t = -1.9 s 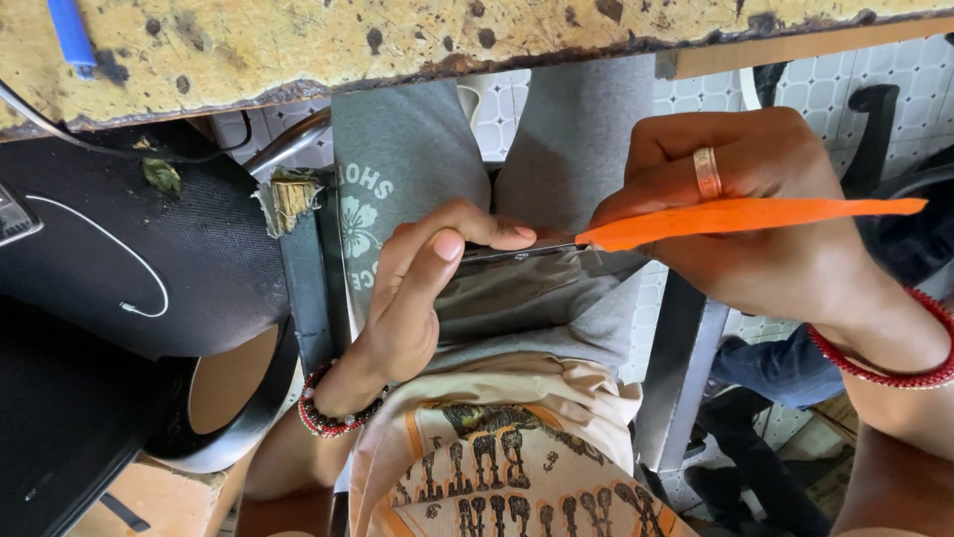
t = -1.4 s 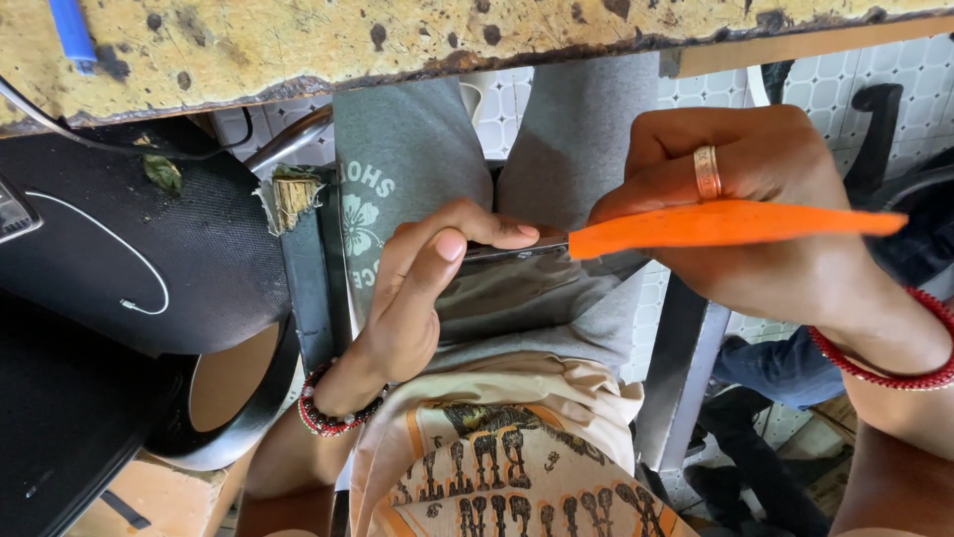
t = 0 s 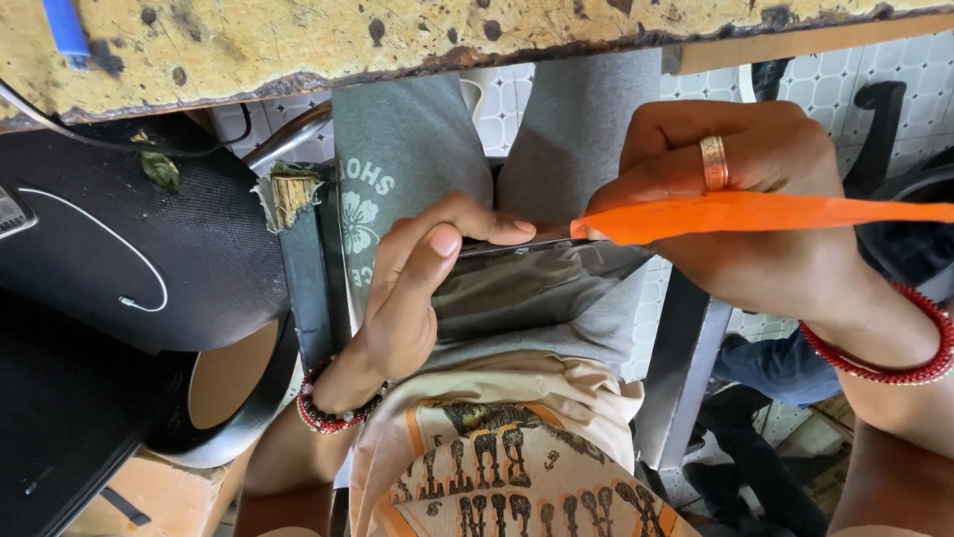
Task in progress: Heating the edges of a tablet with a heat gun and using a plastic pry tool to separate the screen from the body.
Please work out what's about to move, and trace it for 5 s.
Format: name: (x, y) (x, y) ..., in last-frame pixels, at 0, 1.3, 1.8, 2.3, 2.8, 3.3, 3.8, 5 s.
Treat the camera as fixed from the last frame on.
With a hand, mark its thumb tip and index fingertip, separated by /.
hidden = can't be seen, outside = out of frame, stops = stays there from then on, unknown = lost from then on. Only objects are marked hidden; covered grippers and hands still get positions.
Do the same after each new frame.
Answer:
orange plastic pry sheet: (760, 213) (744, 138) (746, 207) (737, 249) (720, 280) (710, 313) (698, 319) (746, 221)
right hand: (585, 199)/(580, 214) (598, 240)/(612, 223) (583, 234)/(580, 235) (595, 217)/(582, 236) (590, 237)/(576, 240) (598, 215)/(569, 229) (590, 211)/(564, 223) (595, 225)/(595, 234)

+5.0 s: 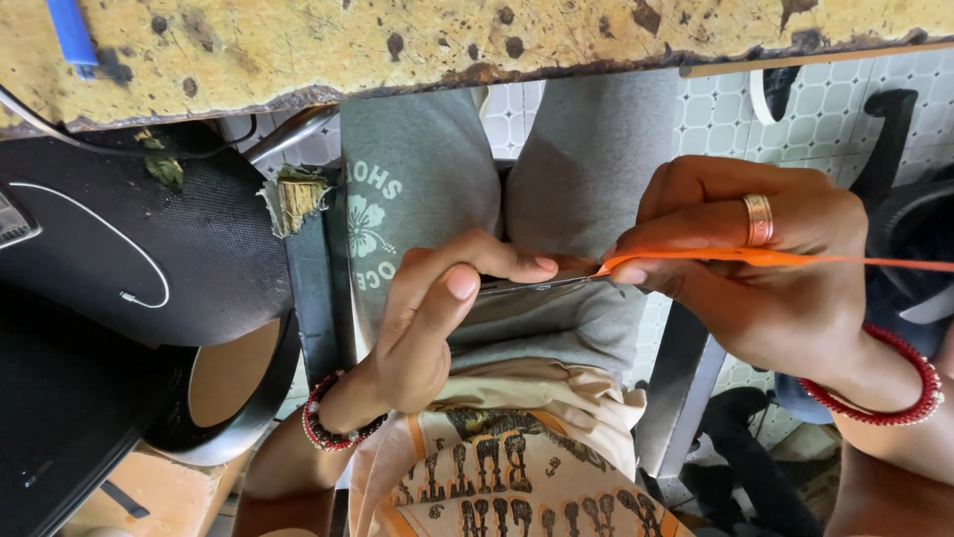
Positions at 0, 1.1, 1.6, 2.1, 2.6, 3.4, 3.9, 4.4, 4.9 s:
black tablet: (529, 303) (528, 304) (533, 305) (529, 296) (528, 299) (524, 297) (528, 296) (528, 292) (516, 278)
orange plastic pry sheet: (768, 258) (780, 226) (780, 200) (771, 160) (766, 201) (757, 256) (753, 273) (774, 175) (627, 42)
left hand: (457, 275)/(538, 280) (456, 272)/(539, 279) (460, 270)/(541, 277) (453, 256)/(534, 264) (455, 268)/(535, 274) (455, 275)/(536, 280) (459, 280)/(542, 282) (436, 271)/(522, 247) (394, 275)/(461, 228)
right hand: (611, 252)/(611, 262) (615, 273)/(620, 259) (608, 263)/(619, 261) (602, 248)/(621, 245) (601, 264)/(607, 252) (613, 269)/(608, 260) (621, 270)/(614, 262) (610, 264)/(609, 232) (670, 266)/(663, 251)

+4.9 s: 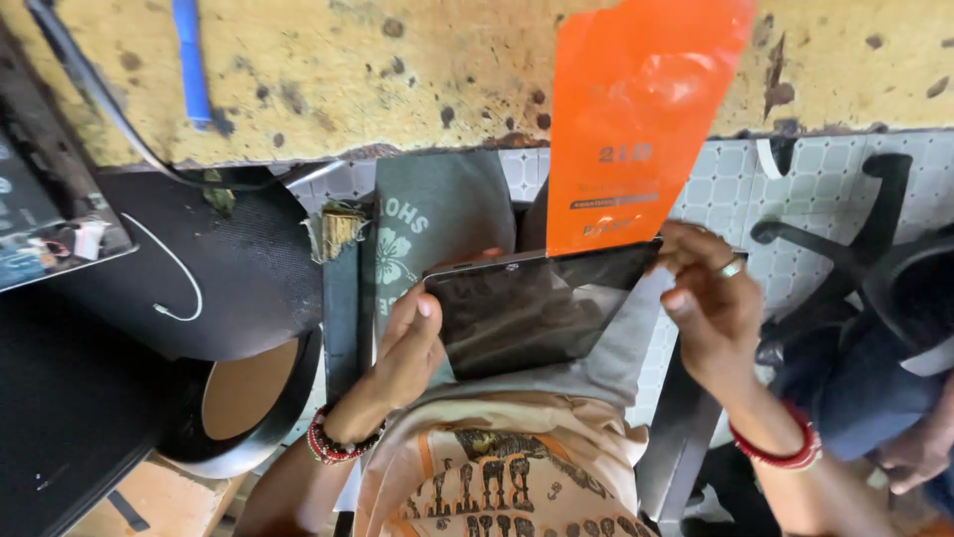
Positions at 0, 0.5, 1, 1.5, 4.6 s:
black tablet: (534, 309) (624, 247) (617, 184) (604, 111) hidden
orange plastic pry sheet: (638, 116) outside hidden hidden hidden
left hand: (428, 299)/(486, 262) (454, 144)/(494, 113) (477, 216)/(437, 250) (467, 239)/(505, 264) unknown
right hand: (672, 306)/(666, 294) (659, 322)/(664, 244) (661, 293)/(653, 216) (685, 251)/(657, 186) (699, 208)/(686, 200)

